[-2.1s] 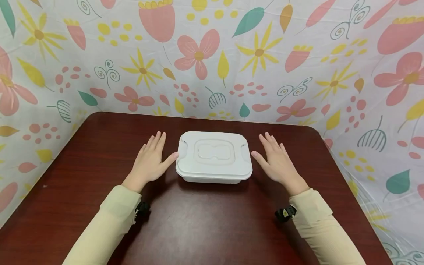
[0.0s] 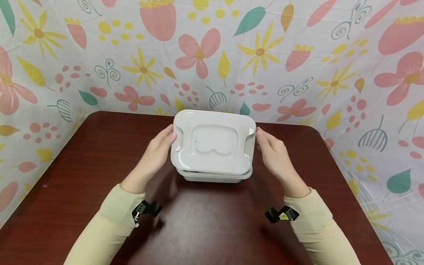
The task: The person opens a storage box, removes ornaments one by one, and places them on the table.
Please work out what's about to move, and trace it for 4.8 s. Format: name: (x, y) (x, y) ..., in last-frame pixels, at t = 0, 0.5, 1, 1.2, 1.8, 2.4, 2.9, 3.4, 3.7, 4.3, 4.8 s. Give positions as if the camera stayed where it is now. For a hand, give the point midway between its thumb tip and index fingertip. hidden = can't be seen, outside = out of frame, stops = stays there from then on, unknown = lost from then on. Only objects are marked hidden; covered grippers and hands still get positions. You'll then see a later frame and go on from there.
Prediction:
white plastic box lid: (213, 142) (215, 130) (215, 131) (213, 137) (206, 147) (195, 146) (179, 145) (161, 146) (149, 148) (128, 156) (127, 164)
left hand: (181, 129) (178, 126) (174, 132) (172, 136) (174, 145) (159, 138) (144, 135) (125, 134) (115, 135) (100, 144) (100, 151)
right hand: (264, 130) (270, 122) (269, 129) (266, 135) (252, 142) (241, 137) (226, 136) (209, 138) (197, 139) (167, 151) (157, 166)

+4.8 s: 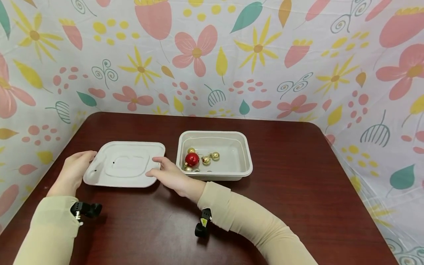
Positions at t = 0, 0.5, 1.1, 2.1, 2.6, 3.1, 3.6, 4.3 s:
small gold ball ornament: (216, 156) (216, 156) (216, 156) (216, 156) (216, 156) (214, 155) (214, 151) (235, 141)
left hand: (100, 151) (103, 155) (114, 147) (172, 147) (185, 148) stops
right hand: (156, 166) (154, 173) (154, 170) (215, 151) (219, 153) (219, 156) (223, 151) (245, 141)

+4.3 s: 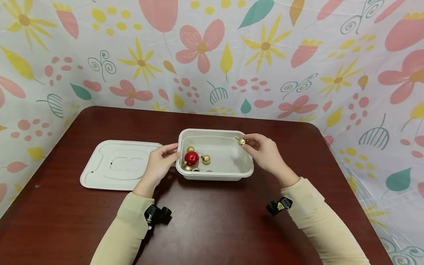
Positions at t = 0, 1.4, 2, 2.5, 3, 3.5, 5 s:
small gold ball ornament: (242, 141) (259, 154) stops
right hand: (249, 141) (269, 155) (263, 146) (249, 142) (228, 147) (217, 153) (219, 154)

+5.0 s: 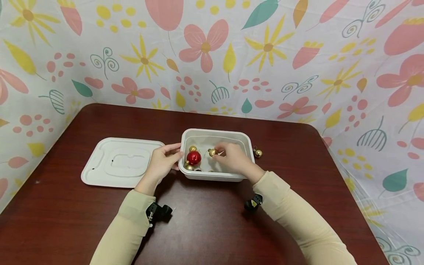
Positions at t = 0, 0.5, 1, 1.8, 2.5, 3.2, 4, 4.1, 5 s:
small gold ball ornament: (213, 152) (225, 147) (241, 142) (266, 146) (271, 154) stops
right hand: (220, 153) (232, 149) (248, 144) (273, 146) (280, 155) (279, 157) (280, 153) (280, 152) (261, 145)

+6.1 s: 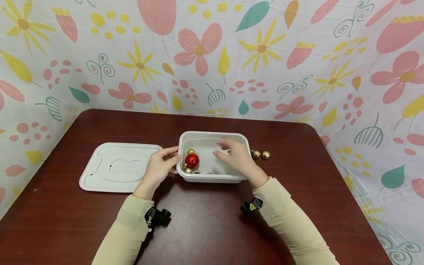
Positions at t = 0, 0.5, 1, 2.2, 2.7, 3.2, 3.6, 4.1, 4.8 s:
large red ball ornament: (192, 160) (192, 160) (192, 159) (207, 155) (220, 152) (239, 145) (258, 146) (264, 156) (263, 160)
right hand: (222, 147) (206, 153) (199, 159) (215, 154) (227, 151) (247, 145) (267, 145) (272, 155) (273, 159)

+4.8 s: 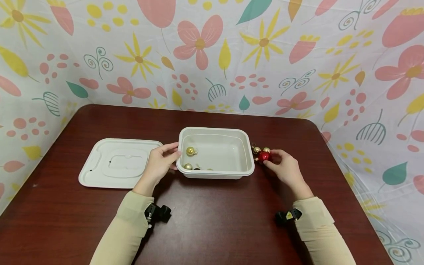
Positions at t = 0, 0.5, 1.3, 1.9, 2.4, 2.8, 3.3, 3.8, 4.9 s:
small pale gold ball ornament: (209, 169) (209, 169) (209, 169) (209, 169) (210, 169) (211, 168) (218, 160) (240, 149) (274, 155)
right hand: (274, 156) (272, 150) (237, 144) (215, 161) (214, 171) (216, 168) (225, 158) (247, 148) (282, 155)

